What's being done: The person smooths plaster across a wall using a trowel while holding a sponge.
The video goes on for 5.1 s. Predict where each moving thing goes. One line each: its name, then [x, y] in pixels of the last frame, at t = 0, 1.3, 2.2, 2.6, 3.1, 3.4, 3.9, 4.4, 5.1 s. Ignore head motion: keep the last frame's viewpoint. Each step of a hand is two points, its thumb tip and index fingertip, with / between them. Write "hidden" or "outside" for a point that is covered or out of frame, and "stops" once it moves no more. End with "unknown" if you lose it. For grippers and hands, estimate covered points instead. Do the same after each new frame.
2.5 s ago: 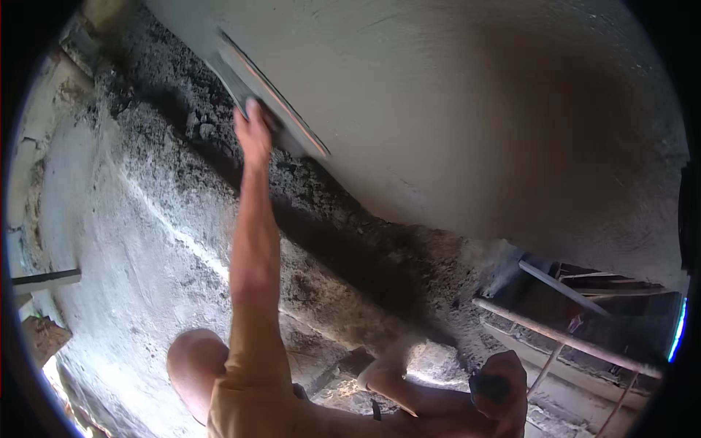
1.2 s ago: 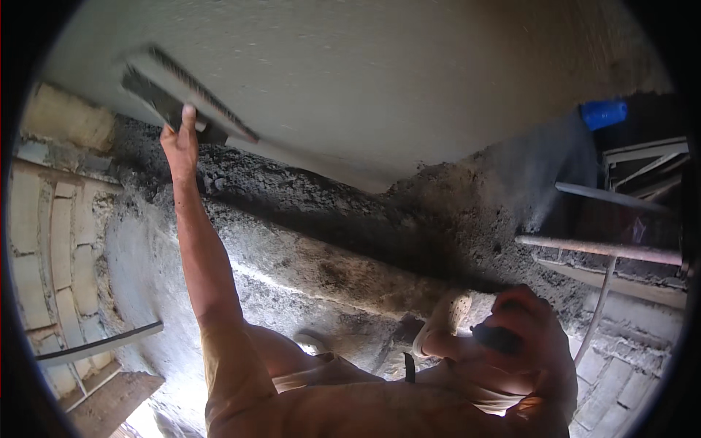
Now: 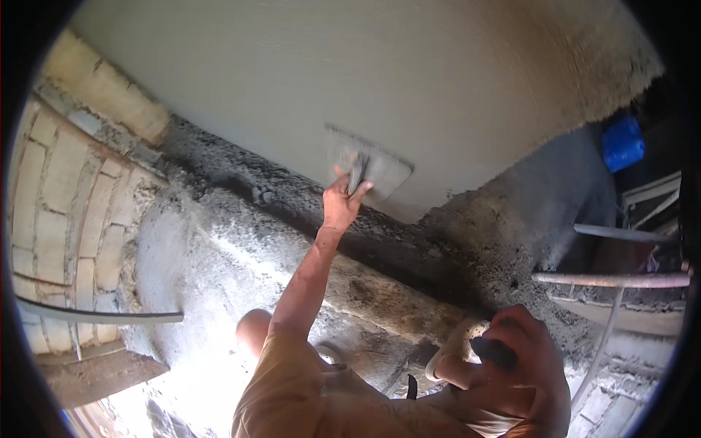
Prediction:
metal plastering trowel: [366, 162] [187, 18] [237, 73] [189, 196] [163, 204] [142, 175] [136, 173] [144, 173] [112, 134]
blue-green sponge: [493, 351] [477, 352] [450, 339] [344, 225] [240, 211] [155, 154] [115, 110] [121, 91] [176, 118]
left hand: [369, 184]/[357, 183] [159, 4]/[177, 17] [217, 60]/[219, 74] [185, 197]/[194, 201] [161, 208]/[169, 216] [140, 180]/[145, 183] [132, 180]/[137, 180] [141, 177]/[146, 179] [113, 139]/[119, 142]
right hand: [486, 360]/[489, 335] [471, 365]/[474, 336] [443, 361]/[441, 302] [340, 206]/[336, 200] [224, 215]/[233, 214] [146, 163]/[155, 161] [112, 112]/[119, 104] [115, 94]/[123, 86] [168, 118]/[175, 116]

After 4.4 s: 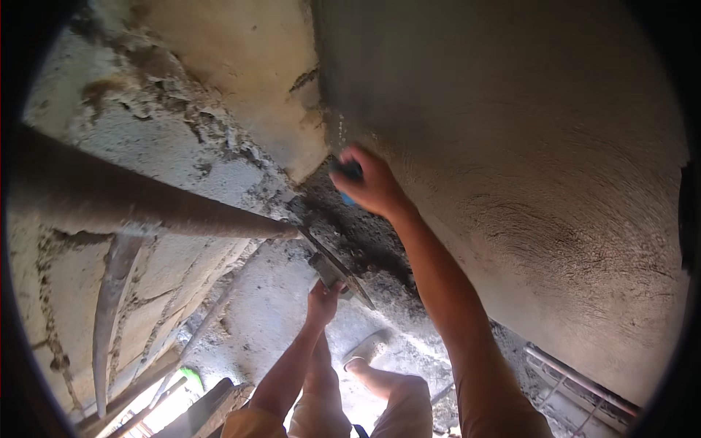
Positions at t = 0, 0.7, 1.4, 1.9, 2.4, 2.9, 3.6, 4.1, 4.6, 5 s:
metal plastering trowel: [333, 270] [303, 226] [303, 232] [312, 215] [341, 128] [396, 154] [414, 194] [364, 164] [341, 123] [374, 157]
blue-green sponge: [349, 180] [367, 203] [357, 235] [387, 225] [424, 324] [415, 310] [415, 323] [417, 329] [416, 321] [414, 323]
left hand: [339, 283]/[336, 278] [311, 238]/[311, 238] [307, 248]/[308, 246] [311, 221]/[310, 218] [346, 141]/[339, 137] [406, 157]/[380, 156] [411, 207]/[403, 193] [365, 181]/[360, 164] [345, 143]/[335, 137] [374, 176]/[366, 167]
right hand: [335, 178]/[346, 166] [358, 198]/[364, 196] [345, 219]/[351, 223] [379, 208]/[382, 205] [418, 317]/[422, 314] [408, 307]/[412, 302] [406, 323]/[411, 314] [408, 327]/[414, 320] [406, 321]/[412, 313] [405, 325]/[410, 316]

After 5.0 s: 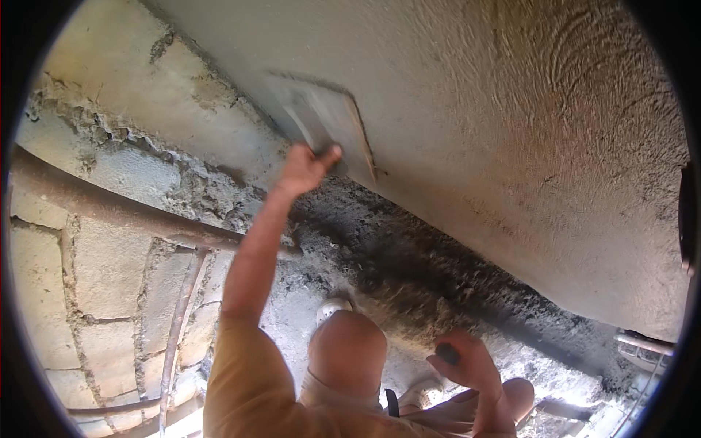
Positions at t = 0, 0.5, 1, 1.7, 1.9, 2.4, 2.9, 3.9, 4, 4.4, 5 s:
metal plastering trowel: [322, 123] [316, 148] [248, 102] [226, 81] [271, 124] [270, 75] [329, 159] [436, 109] [295, 24] [308, 136] [251, 93]
blue-green sponge: [447, 355] [443, 368] [452, 371] [450, 369] [460, 373] [458, 360] [449, 379] [458, 366] [459, 369] [459, 376] [467, 372]
left hand: [328, 145]/[322, 141] [328, 166]/[325, 160] [264, 119]/[263, 124] [249, 97]/[245, 96] [285, 138]/[285, 133] [278, 102]/[279, 103] [341, 170]/[340, 166] [421, 147]/[367, 171] [291, 38]/[255, 75] [330, 151]/[326, 154] [257, 94]/[251, 96]
right hand: [432, 360]/[439, 344] [427, 376]/[434, 357] [438, 375]/[446, 358] [439, 371]/[448, 355] [446, 377]/[456, 361] [442, 365]/[452, 348] [438, 381]/[447, 367] [444, 370]/[454, 354] [444, 372]/[454, 357] [448, 377]/[458, 362] [454, 376]/[464, 360]

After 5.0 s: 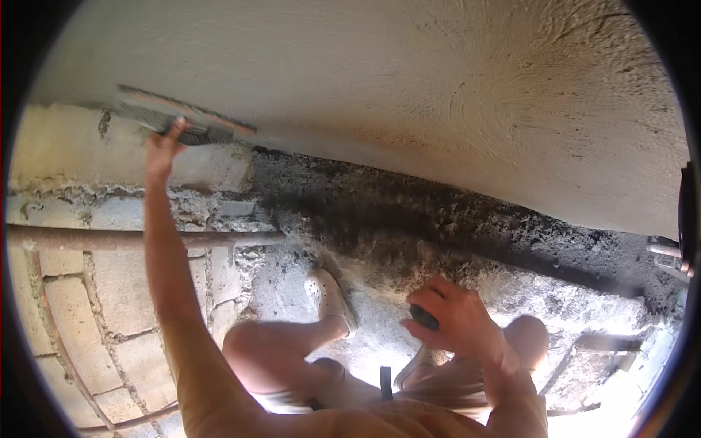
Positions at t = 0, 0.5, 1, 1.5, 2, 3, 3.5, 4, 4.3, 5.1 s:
metal plastering trowel: [184, 118] [335, 133] [246, 135] [399, 133] [385, 164] [394, 240] [455, 257] [514, 280] [531, 321] [519, 221]
blue-green sponge: [425, 316] [406, 308] [441, 323] [465, 295] [460, 298] [395, 278] [343, 292] [414, 265] [456, 306] [253, 291]
left hand: [187, 118]/[187, 120] [357, 149]/[347, 142] [245, 133]/[254, 139] [391, 133]/[396, 152] [378, 161]/[388, 173] [381, 249]/[410, 252] [294, 291]/[336, 266] [410, 255]/[416, 239] [463, 318]/[467, 302] [259, 279]/[251, 270]
right hand: [410, 322]/[417, 303] [395, 315]/[399, 298] [426, 327]/[435, 309] [447, 303]/[455, 285] [444, 306]/[451, 280] [401, 291]/[397, 250] [467, 267]/[473, 272] [532, 290]/[519, 301] [539, 328]/[527, 335] [512, 249]/[525, 237]

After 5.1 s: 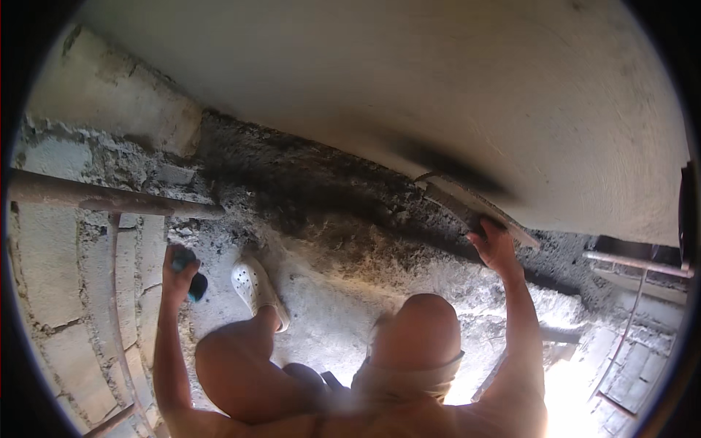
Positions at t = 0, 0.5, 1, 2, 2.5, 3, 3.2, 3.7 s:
metal plastering trowel: [476, 210] [269, 107] [374, 123] [197, 63] [289, 69] [297, 98] [284, 39] [359, 49]
blue-green sponge: [189, 274] [210, 273] [206, 297] [205, 293] [202, 297] [197, 291] [199, 285] [200, 280]
left hand: [196, 260]/[187, 249] [199, 274]/[210, 262] [196, 300]/[205, 287] [200, 296]/[204, 287] [197, 301]/[199, 291] [196, 289]/[196, 279] [195, 286]/[196, 277] [195, 283]/[194, 273]
right hand: [470, 236]/[481, 226] [264, 128]/[281, 124] [371, 153]/[382, 142] [188, 96]/[194, 89] [271, 122]/[279, 119] [287, 131]/[286, 116] [257, 86]/[254, 77] [313, 111]/[308, 94]

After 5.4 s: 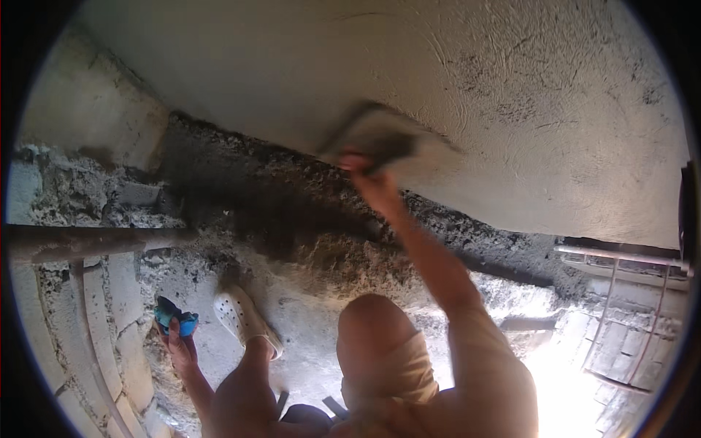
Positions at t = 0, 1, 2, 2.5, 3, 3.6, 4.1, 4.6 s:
metal plastering trowel: [389, 145] [270, 54] [473, 182] [175, 41] [366, 139] [264, 90] [406, 62] [510, 161]
blue-green sponge: [175, 318] [177, 306] [165, 328] [202, 264] [195, 302] [211, 312] [213, 326] [211, 313]
left hand: [173, 324]/[166, 310] [176, 311]/[165, 297] [163, 328]/[155, 319] [205, 269]/[192, 253] [198, 306]/[186, 294] [214, 317]/[197, 300] [217, 330]/[199, 316] [215, 317]/[198, 300]
right hand: [350, 166]/[344, 155] [254, 108]/[261, 114] [454, 195]/[438, 198] [136, 48]/[143, 25] [333, 168]/[327, 147] [237, 131]/[234, 118] [327, 102]/[333, 122] [478, 185]/[465, 177]

